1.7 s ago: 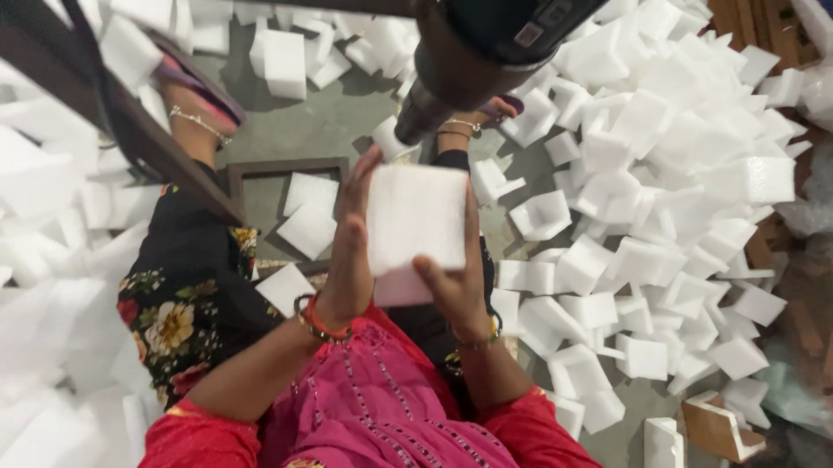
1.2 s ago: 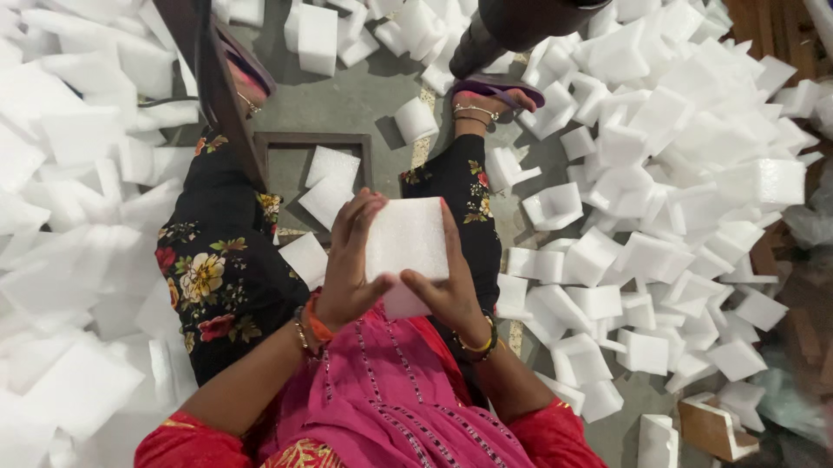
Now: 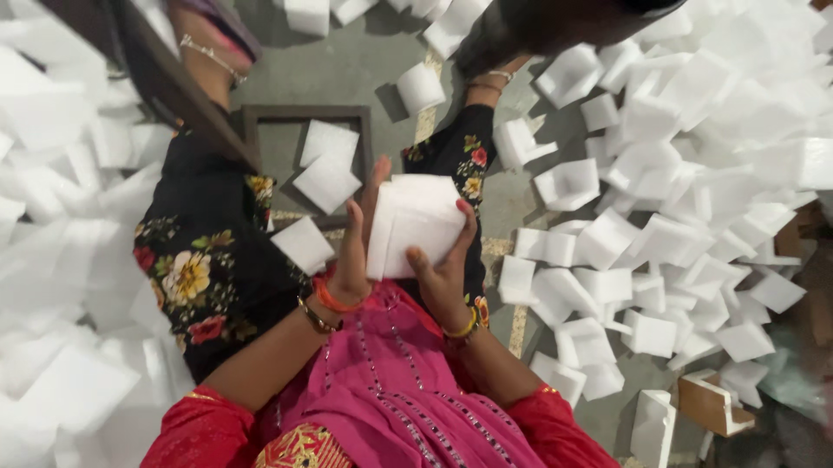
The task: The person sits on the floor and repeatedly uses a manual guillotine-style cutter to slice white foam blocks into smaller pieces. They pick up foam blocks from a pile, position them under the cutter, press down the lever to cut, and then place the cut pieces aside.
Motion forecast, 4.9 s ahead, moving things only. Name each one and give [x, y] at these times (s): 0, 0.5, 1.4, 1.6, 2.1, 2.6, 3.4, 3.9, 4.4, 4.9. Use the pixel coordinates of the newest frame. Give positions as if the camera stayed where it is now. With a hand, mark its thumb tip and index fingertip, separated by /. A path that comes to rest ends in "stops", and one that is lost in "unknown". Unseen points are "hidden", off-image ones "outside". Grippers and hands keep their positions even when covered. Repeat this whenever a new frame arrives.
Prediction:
white foam corner piece: [414, 226] [455, 39] [419, 245] [397, 241] [360, 262] [363, 270] [376, 263] [426, 149] [436, 176] [395, 287]
left hand: [344, 202]/[382, 161] outside [380, 271]/[367, 208] [413, 296]/[355, 218] [366, 304]/[315, 229] [353, 283]/[359, 246] [362, 274]/[360, 250] [409, 142]/[406, 111] [412, 187]/[417, 157] [385, 324]/[389, 297]
right hand: [409, 247]/[458, 201] [473, 86]/[479, 40] [404, 289]/[439, 258] [380, 306]/[398, 253] [382, 345]/[360, 322] [393, 291]/[385, 219] [393, 285]/[412, 231] [474, 141]/[454, 116] [475, 184]/[466, 134] [419, 314]/[418, 279]

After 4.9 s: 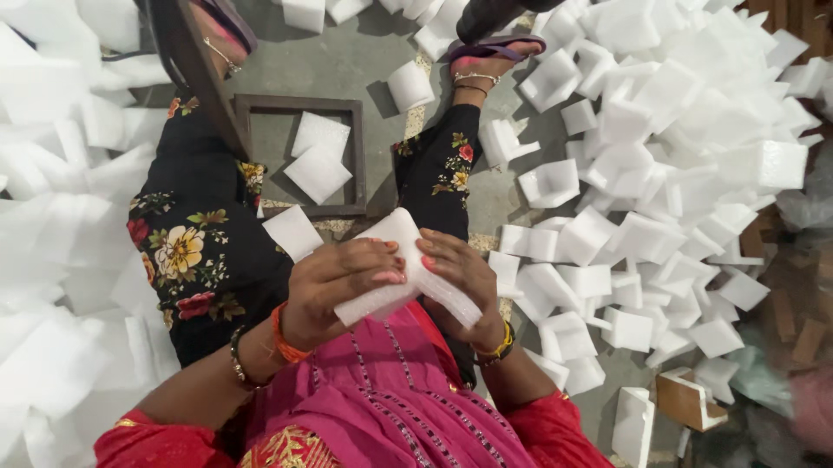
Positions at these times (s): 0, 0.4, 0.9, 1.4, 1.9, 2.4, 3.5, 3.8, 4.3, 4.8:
white foam corner piece: [401, 266] [394, 270] [378, 258] hidden hidden hidden hidden hidden hidden hidden
L-shaped white foam piece: hidden hidden hidden hidden hidden [363, 115] [405, 256] [400, 234] [402, 254] [438, 167]
flat white foam square: hidden hidden hidden hidden hidden hidden [342, 272] [338, 238] [355, 245] [397, 156]
left hand: [391, 303]/[397, 275] [380, 276]/[387, 260] [365, 248]/[363, 216] [355, 245]/[364, 235] [345, 226]/[352, 226] [189, 200]/[190, 188] [319, 221]/[364, 236] [332, 229]/[337, 201] [355, 247]/[352, 205] [362, 129]/[406, 90]
right hand: [423, 295]/[423, 260] [399, 286]/[411, 251] [393, 263]/[399, 225] [577, 200]/[565, 182] [316, 17]/[320, 4] [369, 123]/[371, 123] [379, 290]/[385, 250] [383, 269]/[437, 206] [374, 299]/[445, 226] [450, 189]/[456, 142]

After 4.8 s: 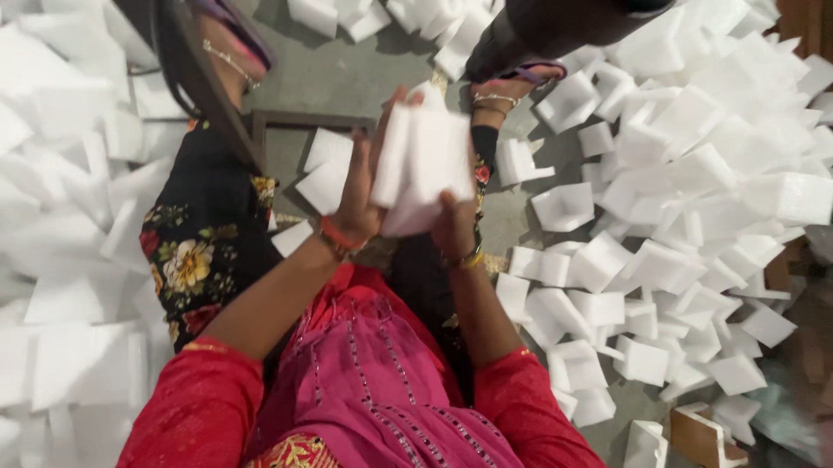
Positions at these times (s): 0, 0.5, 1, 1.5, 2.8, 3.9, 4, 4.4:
L-shaped white foam piece: [436, 166] [520, 96] [446, 246] [392, 255] [484, 75] [406, 273] [403, 271] [393, 250]
flat white foam square: [391, 153] [493, 29] [399, 243] [344, 257] [458, 41] [363, 273] [362, 267] [344, 253]
left hand: [353, 125]/[403, 86] outside [395, 232]/[413, 177] [376, 307]/[335, 208] [406, 14]/outside [368, 319]/[362, 275] [366, 317]/[355, 279] [370, 302]/[343, 236]
right hand: [446, 189]/[456, 141] [556, 89]/[549, 41] [423, 288]/[493, 213] [409, 291]/[429, 205] [468, 94]/[502, 53] [406, 320]/[441, 294] [389, 336]/[411, 329] [360, 352]/[372, 297]

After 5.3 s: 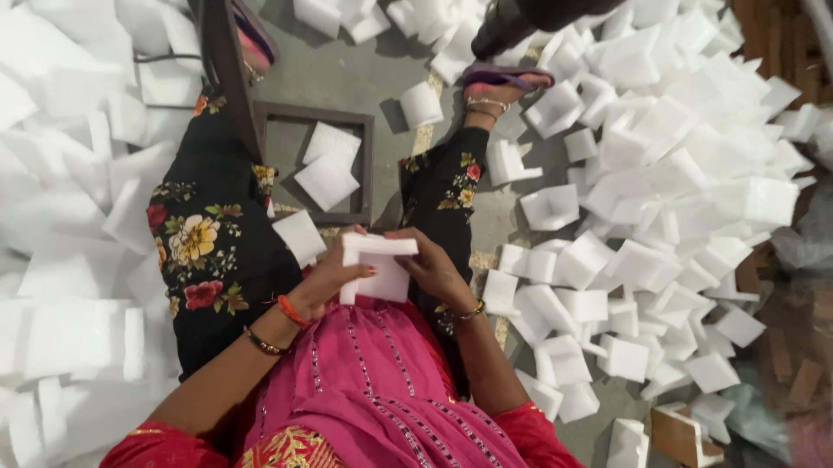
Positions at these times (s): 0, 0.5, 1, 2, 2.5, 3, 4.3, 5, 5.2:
L-shaped white foam piece: hidden hidden hidden [368, 232] [334, 295] [373, 256] [480, 133] [419, 278] [405, 287]
flat white foam square: hidden hidden hidden [310, 230] [304, 312] [326, 259] [472, 54] [377, 256] [361, 278]
left hand: [373, 268]/[367, 232] [364, 229]/[368, 233] [198, 199]/[212, 194] [315, 248]/[307, 215] [308, 253]/[348, 266] [332, 263]/[323, 223] [428, 31]/[474, 7] [380, 288]/[373, 230] [382, 322]/[354, 242]
right hand: [400, 259]/[393, 242] [496, 109]/[491, 92] [381, 55]/[386, 25] [358, 288]/[404, 230] [355, 323]/[346, 287] [357, 300]/[423, 232] [527, 114]/[513, 81] [409, 313]/[468, 251] [401, 318]/[446, 248]

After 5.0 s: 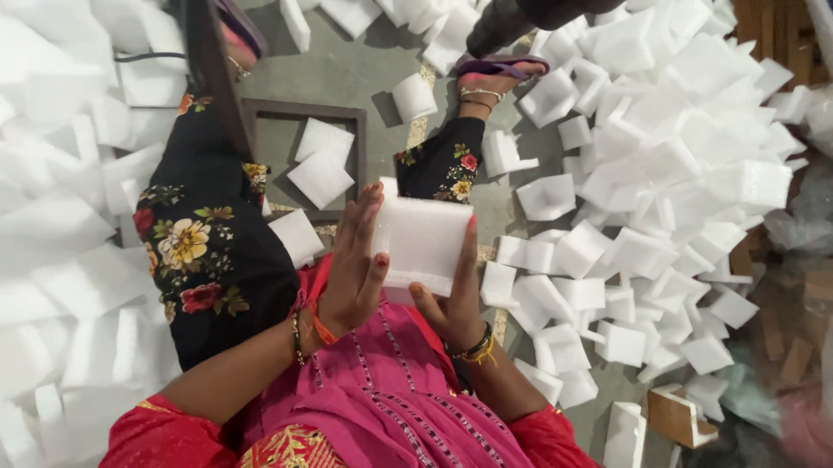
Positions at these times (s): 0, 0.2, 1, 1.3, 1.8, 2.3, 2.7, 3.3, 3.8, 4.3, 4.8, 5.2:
L-shaped white foam piece: [424, 247] [416, 248] [387, 245] [387, 249] [455, 149] [465, 108] [428, 232] [376, 252] [377, 249] [552, 188] [731, 322] [731, 322]
flat white foam square: [384, 221] [367, 246] [345, 246] [349, 243] [429, 106] [455, 51] [396, 205] [339, 252] [338, 259] hidden hidden hidden
flat white foam square: [319, 179] [319, 179] [319, 179] [319, 179] [319, 179] [319, 179] [319, 179] [319, 179] [319, 179] [319, 179] [319, 179] [320, 206]
left hand: [387, 253]/[379, 196] [388, 288]/[361, 208] [353, 242]/[345, 201] [356, 241]/[347, 201] [402, 75]/[441, 66] [444, 33]/[457, 11] [397, 240]/[392, 175] [374, 287]/[343, 235] [361, 302]/[353, 258] [350, 261]/[331, 225] [362, 257]/[357, 246] [320, 211]/[289, 179]
right hand: [415, 282]/[474, 220] [407, 286]/[451, 219] [377, 271]/[426, 215] [383, 271]/[429, 215] [457, 134]/[505, 95] [498, 92]/[514, 64] [431, 255]/[488, 213] [375, 289]/[406, 248] [384, 296]/[401, 284] [555, 224]/[553, 206] [350, 180]/[363, 156] [332, 218]/[328, 192]

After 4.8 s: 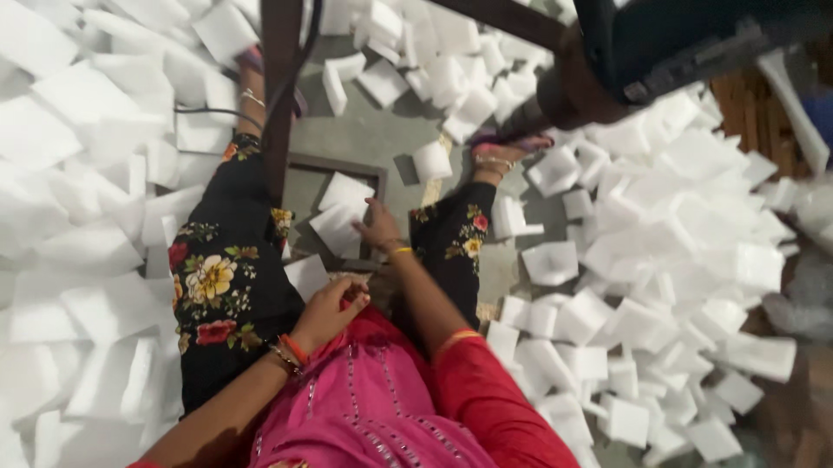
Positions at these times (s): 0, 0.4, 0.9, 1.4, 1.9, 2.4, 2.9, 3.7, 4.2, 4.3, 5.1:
flat white foam square: [338, 227] [328, 248] [323, 242] [345, 273] [343, 284] [330, 278] [330, 271] [380, 243] [452, 104] [459, 118] [365, 302]
L-shaped white foam piece: [338, 81] [338, 81] [338, 81] [378, 251] [354, 314] [364, 291] [364, 278] [414, 243] [471, 154] [486, 161] [398, 295]
left hand: [365, 298]/[361, 287] [328, 252]/[302, 221] [327, 238]/[312, 232] [339, 248]/[329, 241] [332, 271]/[361, 282] [289, 272]/[339, 258] [327, 275]/[338, 229] [367, 225]/[392, 198] [429, 67]/[465, 50] [444, 90]/[472, 66] [380, 335]/[363, 254]
right hand: [358, 224]/[372, 202] [339, 259]/[336, 234] [338, 115]/[342, 98] [379, 288]/[403, 238] [344, 315]/[352, 303] [358, 320]/[411, 259] [357, 314]/[414, 248] [414, 270]/[452, 209] [504, 135]/[492, 106] [511, 156]/[509, 112] [405, 322]/[431, 249]

